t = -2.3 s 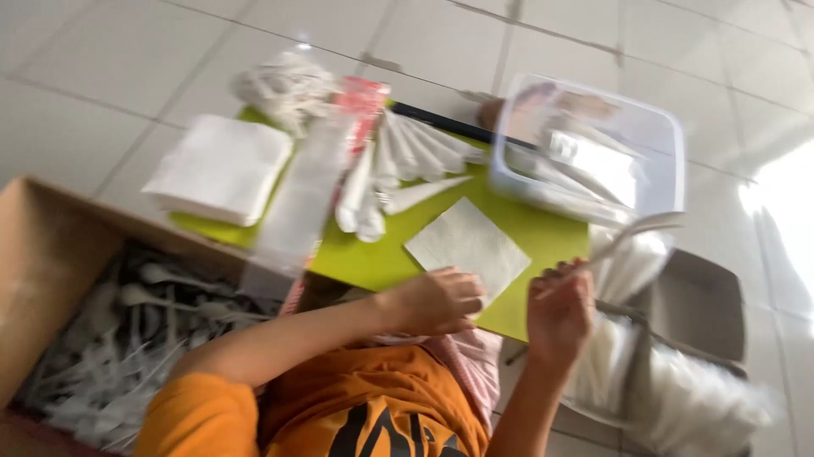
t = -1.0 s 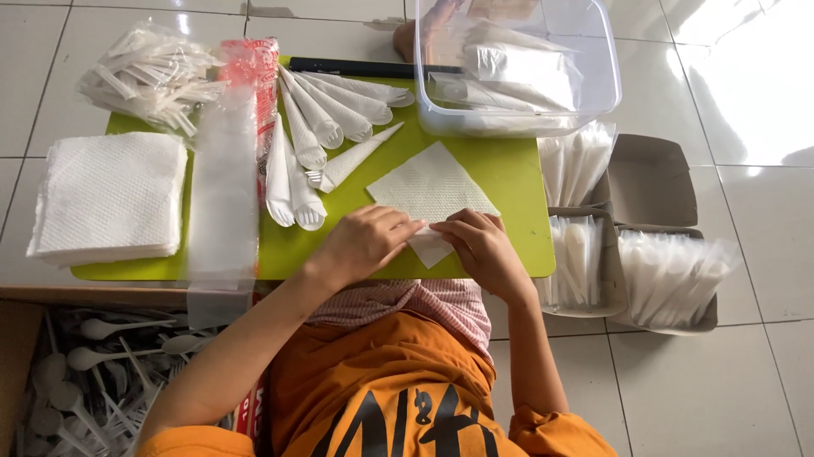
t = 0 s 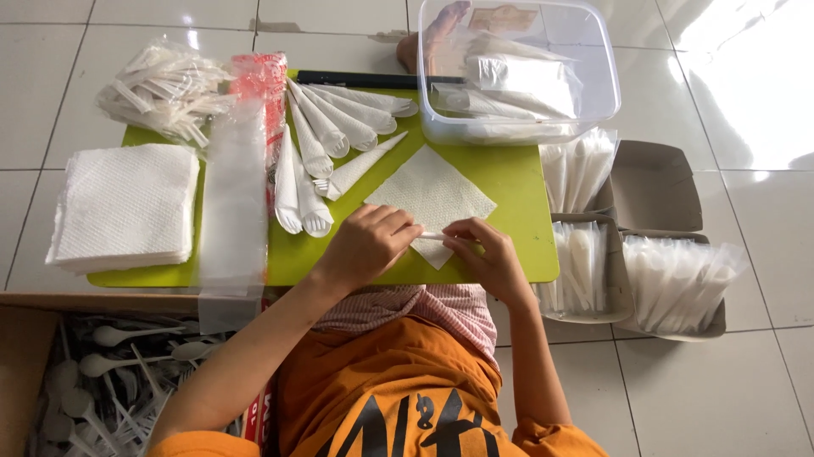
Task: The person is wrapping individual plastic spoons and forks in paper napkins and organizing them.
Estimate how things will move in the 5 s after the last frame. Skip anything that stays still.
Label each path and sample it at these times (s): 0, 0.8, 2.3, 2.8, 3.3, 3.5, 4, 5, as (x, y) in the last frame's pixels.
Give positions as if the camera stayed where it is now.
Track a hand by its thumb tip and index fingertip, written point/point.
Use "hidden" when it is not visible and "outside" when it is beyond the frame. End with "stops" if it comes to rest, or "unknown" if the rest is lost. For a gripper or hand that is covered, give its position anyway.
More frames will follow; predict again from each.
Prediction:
white plastic spoon and fork pair: (426, 235) (424, 226) (427, 231) (425, 236) (429, 236) (418, 234) (408, 236) hidden
left hand: (405, 232)/(412, 229) (399, 230)/(407, 221) (397, 229)/(412, 225) (401, 230)/(411, 230) (409, 231)/(415, 231) (391, 227)/(407, 225) (387, 235)/(399, 230) (381, 232)/(421, 220)
right hand: (445, 245)/(445, 233) (479, 235)/(468, 226) unknown

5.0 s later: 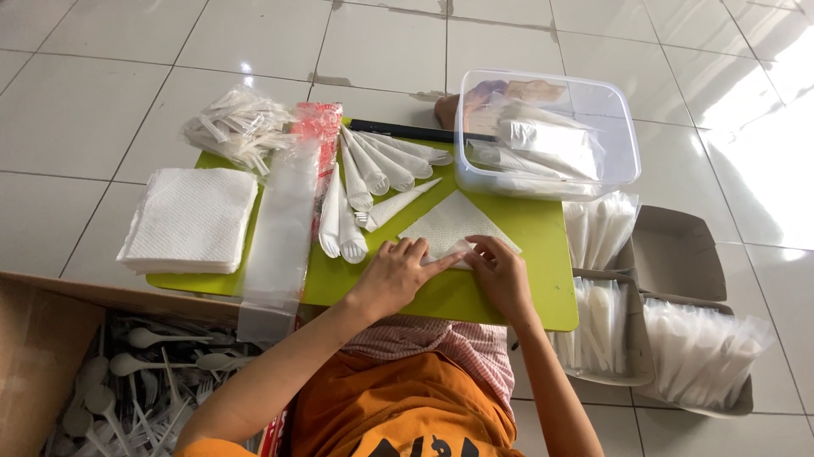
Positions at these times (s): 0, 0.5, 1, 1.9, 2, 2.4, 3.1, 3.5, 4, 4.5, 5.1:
white paper napkin: (458, 234) (460, 235) (455, 242) (456, 245) (455, 246) (455, 249) (459, 252) (463, 259) stops
left hand: (419, 263)/(456, 255) (421, 274)/(446, 262) (440, 277)/(438, 268) (435, 280)/(435, 273) (433, 281)/(435, 274) (434, 278)/(431, 275) (423, 285)/(437, 263) (417, 283)/(431, 272) (416, 271)/(424, 261) (418, 265)/(421, 257) (415, 255)/(424, 253)
right hand: (467, 258)/(467, 240) (461, 274)/(464, 268) (468, 290)/(461, 272) (468, 287)/(465, 280) (468, 287)/(463, 279) (470, 286)/(465, 280) (476, 289)/(467, 272) (492, 289)/(483, 282) (497, 287)/(489, 275) (502, 286)/(495, 280) (507, 285)/(500, 279)

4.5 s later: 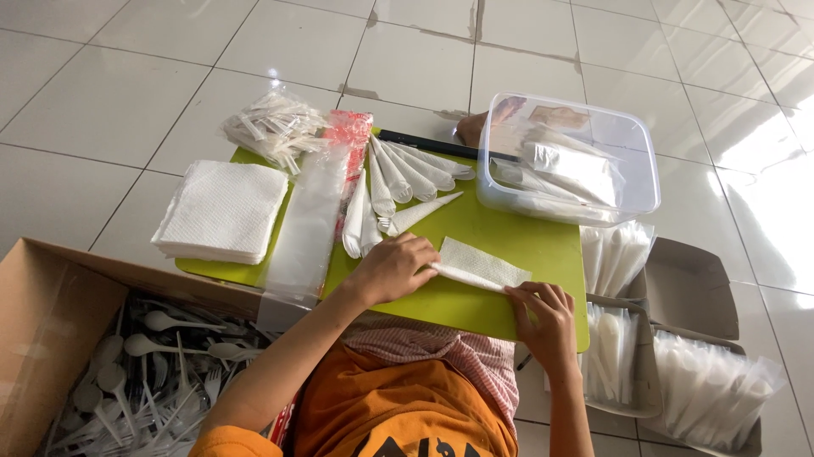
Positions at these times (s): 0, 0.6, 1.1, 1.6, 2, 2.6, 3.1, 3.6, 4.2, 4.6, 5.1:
white paper napkin: (476, 268) (474, 268) (474, 268) (464, 273) (461, 271) (460, 268) (455, 266) (455, 265) (452, 269) (453, 276) (440, 241)
left hand: (433, 270)/(435, 262) (430, 259)/(439, 258) (420, 262)/(441, 255) (422, 267)/(431, 259) (424, 265)/(434, 251) (418, 260)/(426, 252) (423, 254)/(424, 248) (419, 264)/(433, 246) (425, 259)/(430, 253) (421, 266)/(419, 265) (410, 267)/(410, 274)
right hand: (513, 297)/(507, 290) (518, 296)/(512, 290) (518, 295)/(511, 286) (511, 294)/(508, 288) (509, 293)/(505, 283) (516, 292)/(508, 285) (514, 293)/(507, 284) (507, 292)/(507, 283) (508, 287)/(506, 284) (505, 267)/(501, 264) (471, 215)/(473, 218)

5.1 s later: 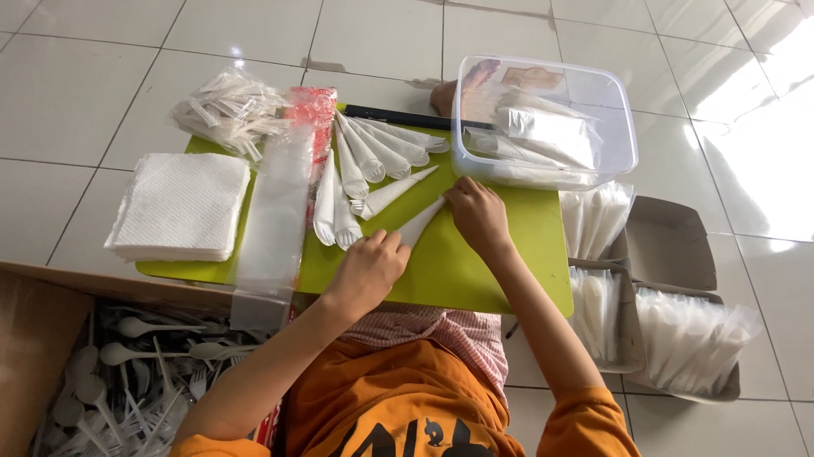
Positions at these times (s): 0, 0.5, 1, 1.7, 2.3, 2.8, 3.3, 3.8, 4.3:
white paper napkin: (417, 225) (409, 209) (409, 203) stops
white plastic spoon: hidden hidden hidden hidden hidden hidden hidden (126, 348) (141, 336)
left hand: (388, 255)/(389, 262) (384, 237)/(390, 239) (382, 235)/(390, 230) (207, 265)/(213, 246) (152, 370)/(151, 364) (170, 364)/(179, 365) (175, 359)/(182, 363) (148, 341)/(141, 340) (168, 373)/(171, 372)
right hand: (448, 196)/(450, 198) (446, 200)/(438, 175) (447, 204)/(438, 163) (331, 369)/(317, 385) (49, 419)/(64, 407) (200, 340)/(210, 336) (199, 342)/(202, 340) (159, 345)/(154, 338) (170, 331)/(172, 328)

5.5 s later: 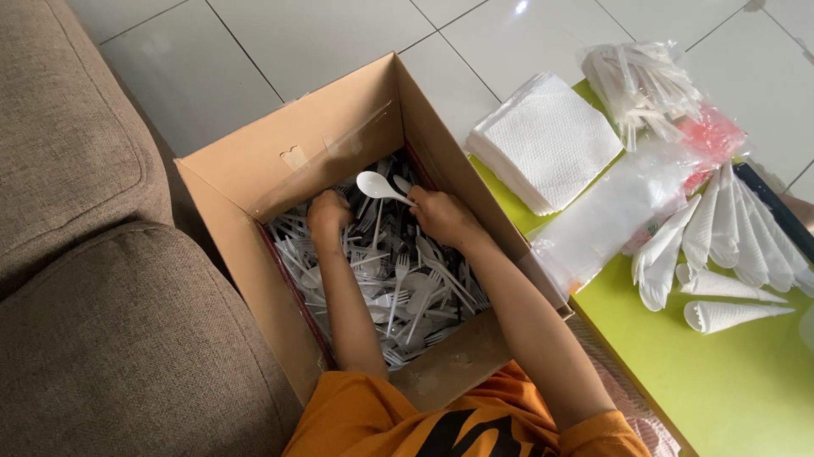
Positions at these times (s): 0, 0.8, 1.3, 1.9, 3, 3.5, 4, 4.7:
white plastic spoon: (394, 194) (396, 194) (396, 201) hidden (382, 207) (411, 189) (383, 203) (374, 198)
white plastic fork: hidden (343, 218) (372, 212) (394, 217) (413, 200) (413, 206) (380, 208) (372, 196)
left hand: (341, 216)/(343, 211) (337, 192)/(333, 182) (351, 179)/(343, 175) (417, 182)/(410, 170) (373, 205)/(367, 210) (407, 195)/(417, 193) (379, 212)/(376, 206) (374, 203)/(368, 178)
right hand: (417, 208)/(415, 206) (418, 209)/(417, 204) (418, 211)/(418, 208) (393, 233)/(388, 220) (409, 189)/(402, 186) (406, 198)/(403, 203) (417, 184)/(414, 176) (409, 198)/(406, 194)

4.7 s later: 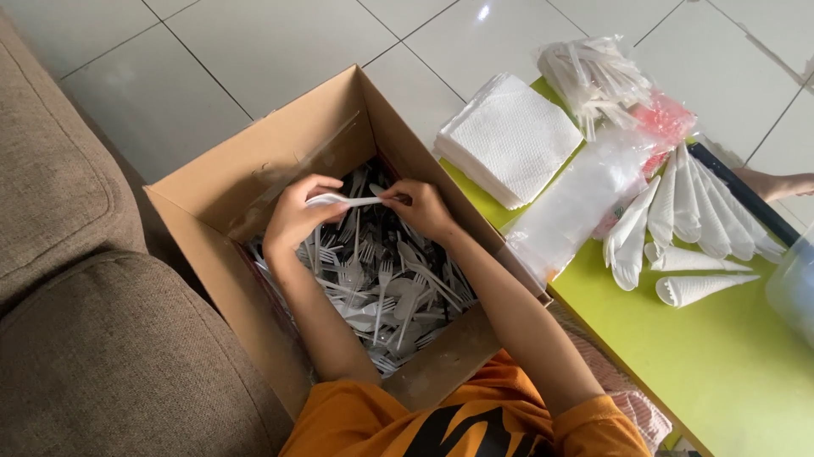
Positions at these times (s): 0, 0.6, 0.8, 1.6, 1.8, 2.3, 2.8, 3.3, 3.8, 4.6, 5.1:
white plastic spoon: (348, 203) (360, 181) (427, 206) (609, 257) (636, 268) outside (701, 393) (683, 372) (654, 382) (644, 387) (646, 388)
white plastic fork: (346, 201) (357, 179) (425, 203) (608, 252) (634, 263) outside (701, 389) (683, 368) (653, 379) (642, 384) (644, 384)
white paper napkin: hidden hidden hidden (496, 135) (500, 133) (681, 365) (664, 375) (671, 362) (692, 376) stops
left hand: (348, 207)/(340, 183) (308, 165)/(327, 141) (345, 181)/(402, 156) (489, 176)/(492, 173) (493, 167)/(493, 170) (632, 396)/(628, 397) (608, 423)/(618, 397) (585, 390)/(612, 380) (639, 384)/(655, 383) (620, 372)/(632, 377) (618, 372)/(630, 378)
right hand: (383, 201)/(380, 197) (413, 190)/(395, 182) (488, 233)/(476, 222) (643, 304)/(638, 288) (668, 320)/(665, 305) outside (706, 443)/(715, 428) (712, 422)/(709, 407) (685, 414)/(679, 398) (691, 427)/(694, 420) (702, 430)/(696, 426)

